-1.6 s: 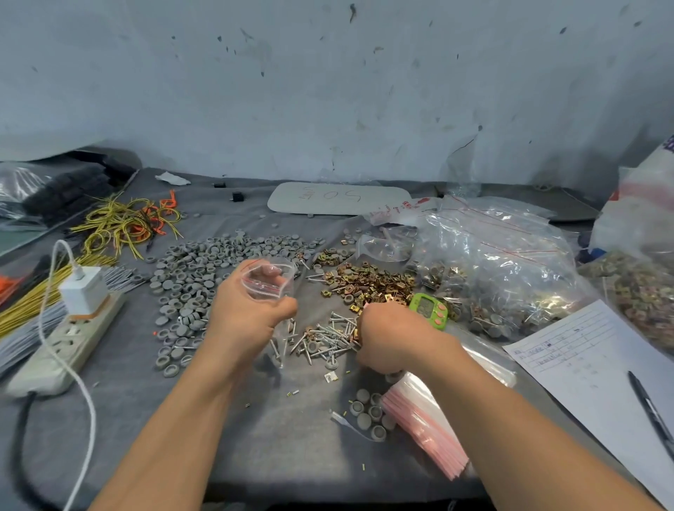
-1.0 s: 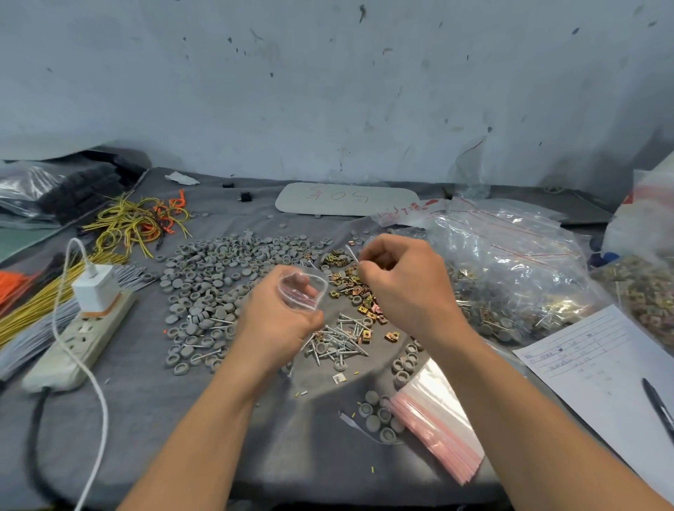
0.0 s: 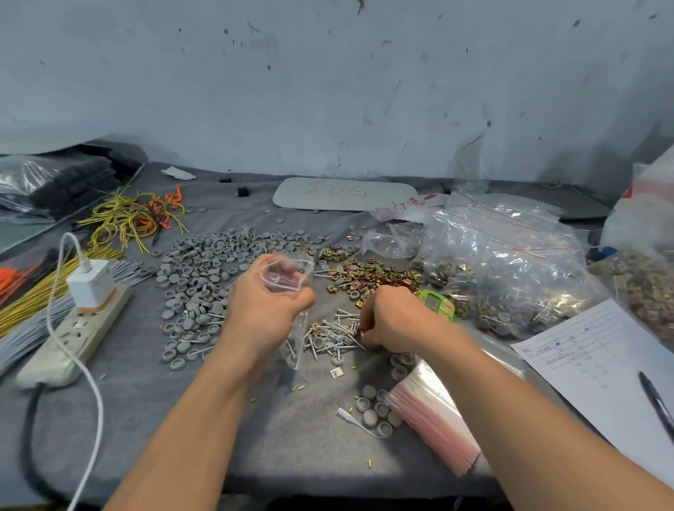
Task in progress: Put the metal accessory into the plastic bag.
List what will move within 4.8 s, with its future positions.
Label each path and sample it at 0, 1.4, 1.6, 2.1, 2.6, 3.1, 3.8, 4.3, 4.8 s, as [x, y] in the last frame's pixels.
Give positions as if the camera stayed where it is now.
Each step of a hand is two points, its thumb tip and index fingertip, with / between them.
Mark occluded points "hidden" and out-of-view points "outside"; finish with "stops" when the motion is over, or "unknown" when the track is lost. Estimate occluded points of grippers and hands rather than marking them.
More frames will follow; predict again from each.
small clear zip bag: [292, 311] [296, 308] [295, 308] [294, 308] [293, 309] [307, 315] [305, 316] [295, 322] [296, 325]
square brass clip: [390, 331] [390, 331] [390, 331] [377, 319] [363, 305] [347, 290] [330, 290] [328, 305] hidden
left hand: [310, 301]/[305, 277] [316, 300]/[310, 279] [317, 299]/[310, 278] [317, 299]/[309, 277] [315, 300]/[308, 277] [336, 290]/[322, 273] [325, 301]/[310, 274] [321, 316]/[311, 277] [311, 319]/[315, 307]
right hand: [369, 337]/[365, 333] [369, 300]/[356, 284] [408, 298]/[384, 277] [399, 324]/[387, 327] [383, 321]/[371, 327] [351, 292]/[345, 286] [334, 288]/[327, 284] [324, 312]/[319, 302] [326, 313]/[338, 305]

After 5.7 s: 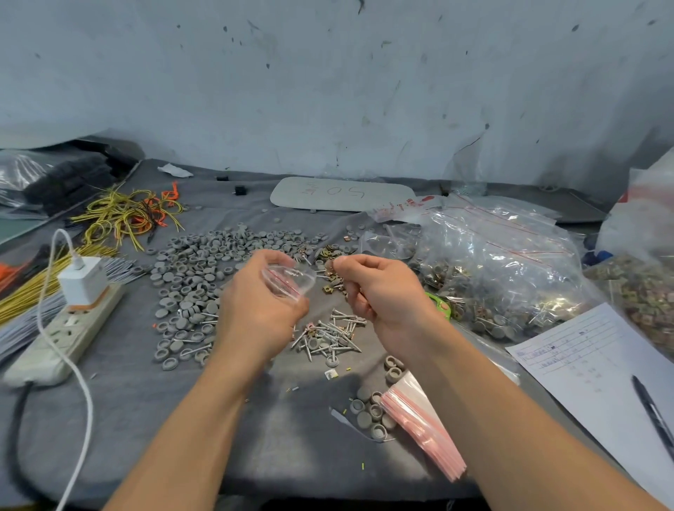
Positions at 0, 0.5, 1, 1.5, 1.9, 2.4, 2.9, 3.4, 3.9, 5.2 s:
small clear zip bag: [285, 308] [297, 317] [297, 316] [302, 322] [275, 307] [282, 314] [294, 320] [308, 325] [293, 313] [277, 306]
left hand: [304, 304]/[294, 268] [322, 323]/[315, 276] [323, 322]/[314, 274] [331, 328]/[327, 277] [295, 299]/[278, 256] [290, 314]/[288, 271] [304, 317]/[303, 277] [318, 331]/[320, 288] [319, 312]/[311, 272] [298, 298]/[284, 261]
right hand: [331, 266]/[330, 271] [343, 273]/[326, 268] [358, 268]/[349, 255] [320, 287]/[317, 279] [380, 302]/[356, 297] [383, 310]/[375, 308] [367, 285]/[357, 281] [341, 297]/[330, 275] [370, 265]/[362, 249] [333, 300]/[312, 298]

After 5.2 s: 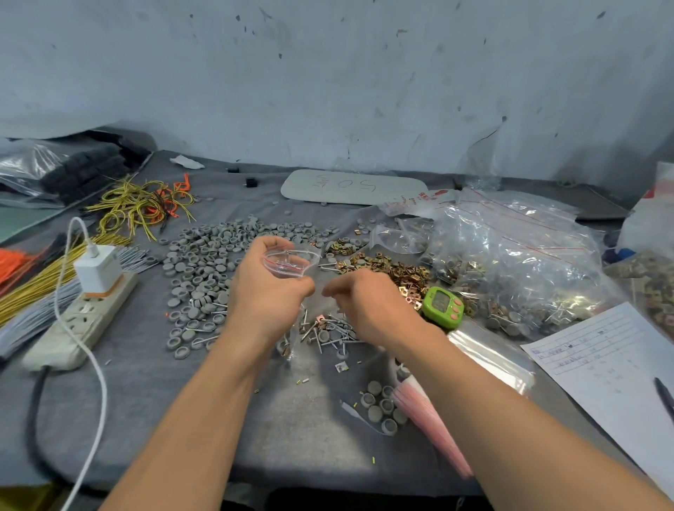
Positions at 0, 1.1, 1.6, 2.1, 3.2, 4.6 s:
small clear zip bag: [289, 297] [284, 303] [306, 312] [305, 310] [294, 299] [317, 307]
square brass clip: [320, 321] [335, 292] hidden hidden [338, 255] [344, 259]
left hand: [310, 289]/[296, 252] [303, 295]/[292, 254] [330, 297]/[318, 257] [328, 280]/[307, 252] [312, 298]/[302, 244] [341, 312]/[337, 271]
right hand: [344, 293]/[323, 291] [337, 293]/[332, 295] [323, 278]/[329, 288] [323, 276]/[327, 285] [337, 260]/[337, 260] [344, 261]/[343, 260]

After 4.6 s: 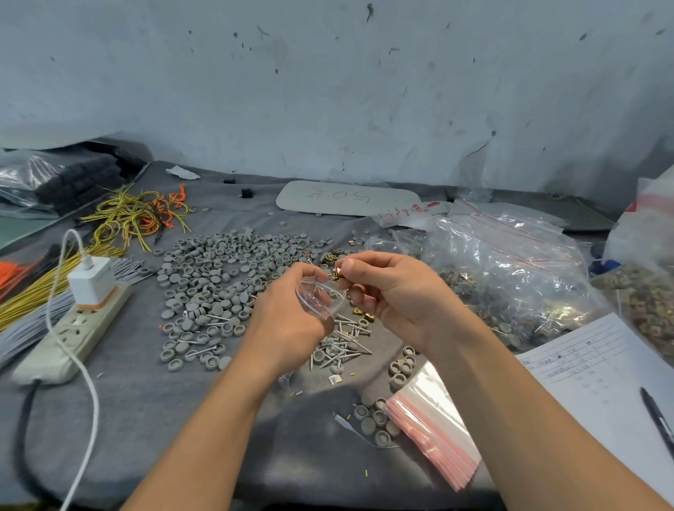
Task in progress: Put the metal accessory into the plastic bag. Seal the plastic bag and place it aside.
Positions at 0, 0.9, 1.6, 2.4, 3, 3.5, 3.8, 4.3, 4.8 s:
small clear zip bag: [311, 319] [288, 311] [290, 315] [293, 320] [295, 319] [311, 321] [311, 321] [315, 312] [308, 321]
square brass clip: hidden hidden hidden hidden [346, 299] [333, 279] hidden hidden hidden
left hand: [335, 324]/[331, 283] [311, 297]/[299, 260] [311, 305]/[301, 263] [315, 306]/[307, 265] [318, 307]/[310, 265] [342, 324]/[329, 273] [337, 331]/[334, 275] [345, 337]/[307, 236] [294, 280]/[289, 271]
right hand: [337, 274]/[337, 273] [389, 311]/[386, 310] [395, 315]/[389, 309] [351, 330]/[349, 334] [351, 298]/[347, 302] [334, 280]/[328, 277] [333, 280]/[322, 274] [327, 300]/[319, 272] [334, 292]/[334, 285]

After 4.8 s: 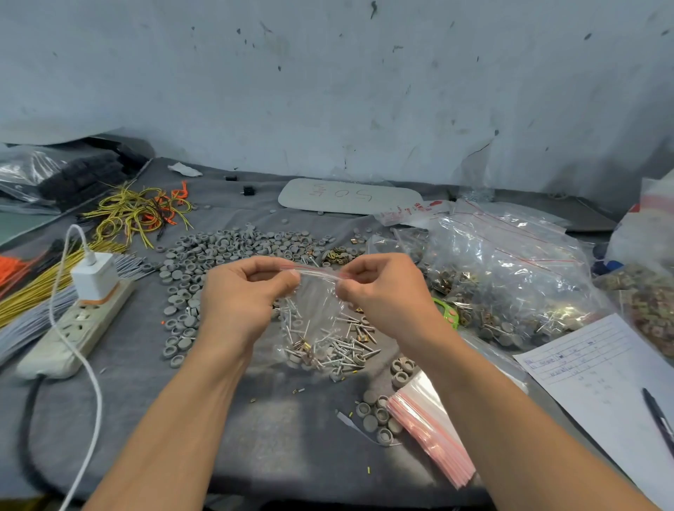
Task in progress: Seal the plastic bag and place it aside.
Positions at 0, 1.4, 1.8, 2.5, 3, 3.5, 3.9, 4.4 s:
left hand: [297, 277]/[293, 268] [314, 293]/[309, 287] [303, 280]/[301, 287] [318, 289]/[317, 284] [316, 285]/[313, 281] stops
right hand: [337, 290]/[337, 282] [318, 288]/[320, 293] [337, 287]/[336, 293] [321, 294]/[324, 289] [321, 286]/[324, 287] [320, 289]/[321, 291] [322, 291]/[321, 293] [316, 293]/[319, 293]

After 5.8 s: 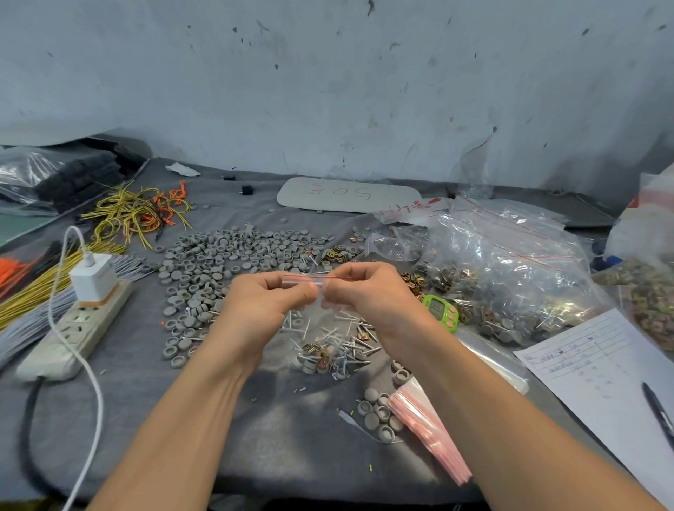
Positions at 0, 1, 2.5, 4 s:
small clear zip bag: [315, 322] [317, 316] [347, 329] [379, 313]
left hand: [315, 293]/[314, 286] [293, 277]/[295, 284] [346, 296]/[346, 293] [370, 277]/[375, 278]
right hand: [318, 293]/[316, 289] [336, 284]/[338, 286] [344, 292]/[347, 293] [392, 287]/[387, 290]

